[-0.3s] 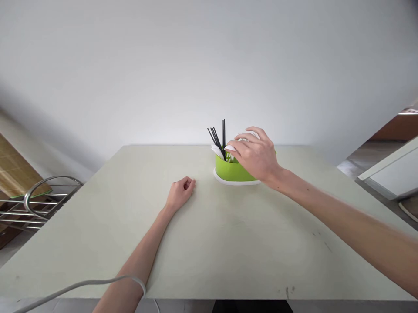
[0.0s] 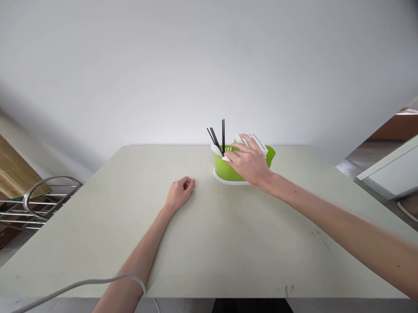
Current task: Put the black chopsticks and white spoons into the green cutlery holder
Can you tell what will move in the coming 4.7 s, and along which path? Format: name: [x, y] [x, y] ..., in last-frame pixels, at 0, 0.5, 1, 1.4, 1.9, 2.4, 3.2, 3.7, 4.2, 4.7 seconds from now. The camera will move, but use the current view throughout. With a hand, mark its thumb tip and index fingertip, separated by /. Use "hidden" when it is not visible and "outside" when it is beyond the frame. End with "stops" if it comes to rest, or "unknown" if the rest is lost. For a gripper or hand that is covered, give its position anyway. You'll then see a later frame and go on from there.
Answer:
green cutlery holder: [236, 169] [236, 169] [236, 169] [244, 162] [282, 160] [289, 160] stops
white spoon: [227, 159] [289, 156] stops
left hand: [194, 181]/[191, 190] [195, 181]/[192, 190] [194, 180]/[191, 188] [192, 183]/[189, 193] [191, 184]/[188, 193] [189, 195]/[185, 205] [195, 231]/[183, 210] [196, 231]/[186, 210] stops
right hand: [228, 155]/[226, 160] [240, 166]/[232, 161] [271, 178]/[275, 154] [262, 182]/[258, 166] [297, 178]/[298, 163] [288, 191]/[294, 180] [295, 218]/[294, 202] [295, 219]/[295, 204] stops

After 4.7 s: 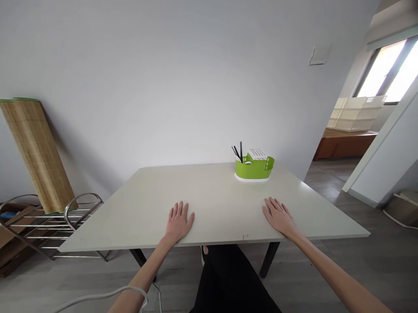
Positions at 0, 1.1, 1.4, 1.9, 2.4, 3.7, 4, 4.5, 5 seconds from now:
green cutlery holder: [253, 168] [253, 168] [253, 168] [253, 168] [253, 168] [248, 170] [234, 172] [225, 179] [225, 179]
bunch of black chopsticks: [238, 153] [238, 153] [238, 153] [238, 153] [238, 153] [238, 153] [238, 153] [238, 153] [207, 166]
right hand: [264, 208]/[266, 200] [265, 207]/[266, 200] [266, 207]/[267, 200] [266, 208]/[267, 200] [260, 201]/[259, 193] [254, 185]/[256, 172] [244, 190]/[243, 174] [251, 191]/[245, 180] [242, 190]/[239, 180]

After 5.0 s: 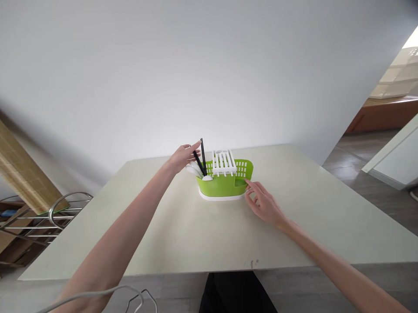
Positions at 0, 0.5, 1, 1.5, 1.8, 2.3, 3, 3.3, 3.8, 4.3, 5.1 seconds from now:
bunch of black chopsticks: [201, 161] [206, 158] [191, 149] [152, 169] [149, 186] [149, 199] [128, 215] [128, 215] [142, 205] [141, 209] [129, 221]
left hand: [202, 141]/[197, 146] [208, 142]/[205, 146] [167, 121]/[170, 127] [141, 140]/[125, 154] [143, 161]/[130, 175] [161, 181]/[158, 190] [154, 201]/[147, 195] [153, 201]/[146, 195] [148, 203]/[141, 200] [142, 206]/[138, 200] [136, 213]/[127, 205]

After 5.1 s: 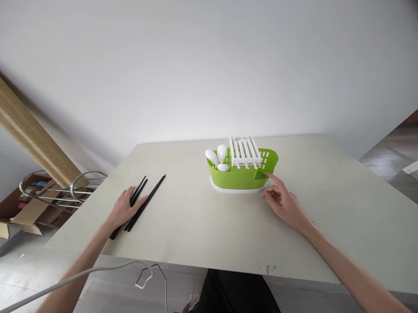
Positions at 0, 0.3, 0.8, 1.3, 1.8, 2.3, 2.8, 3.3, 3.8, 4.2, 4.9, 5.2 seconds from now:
bunch of black chopsticks: [137, 205] [144, 204] [147, 201] [144, 196] stops
white spoon: [223, 168] [223, 168] [223, 168] [223, 168] [210, 149] [159, 179] [161, 184] [163, 189] [166, 195] stops
white spoon: [213, 158] [213, 158] [213, 158] [213, 158] [213, 158] [213, 158] [213, 158] [213, 158] [214, 156] [221, 154] [188, 144] [176, 181]
left hand: [144, 196]/[136, 187] [156, 196]/[144, 184] [166, 187]/[149, 174] [225, 169]/[219, 146] [202, 132]/[203, 145] [161, 144]/[158, 159] [173, 184]/[168, 185] [175, 184]/[169, 186] [209, 151]/[202, 153] [218, 151]/[212, 156] [179, 124]/[177, 137] [188, 178]/[182, 185]

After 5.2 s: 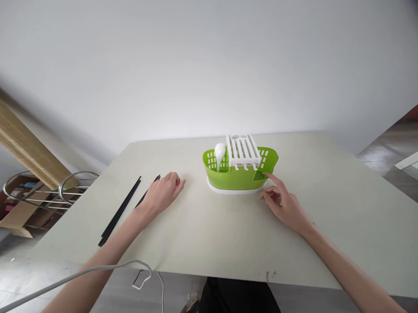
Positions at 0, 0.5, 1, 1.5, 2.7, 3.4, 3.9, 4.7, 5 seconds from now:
green cutlery holder: [239, 169] [239, 169] [239, 169] [239, 169] [239, 169] [239, 169] [240, 165] [175, 152] [165, 152]
white spoon: [165, 188] [162, 206] stops
white spoon: [219, 156] [219, 156] [219, 156] [219, 151] [178, 200] [172, 207] stops
left hand: [183, 180]/[177, 187] [180, 189]/[174, 191] [183, 176]/[176, 181] [221, 159]/[213, 162] [184, 187]/[177, 203] [178, 191]/[167, 202] [273, 167]/[279, 141] [173, 140]/[173, 131] [177, 144]/[178, 134]

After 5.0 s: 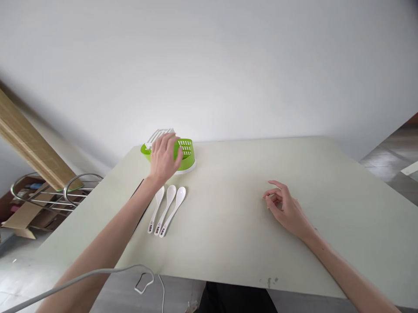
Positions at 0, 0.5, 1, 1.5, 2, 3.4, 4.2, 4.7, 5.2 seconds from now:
bunch of black chopsticks: [138, 190] [138, 190] [138, 190] [138, 190] [138, 190] [138, 190] [141, 199] [133, 205] [130, 201]
left hand: [180, 148]/[181, 138] [236, 181]/[235, 185] [235, 182]/[234, 187] [234, 183]/[233, 188] [234, 183]/[233, 189] [235, 186]/[234, 191] [149, 204]/[140, 193] [133, 208]/[121, 205] [122, 209]/[123, 207]
right hand: [266, 197]/[268, 184] [267, 197]/[264, 189] [262, 186]/[258, 183] [256, 186]/[253, 186] [254, 187]/[251, 188] stops

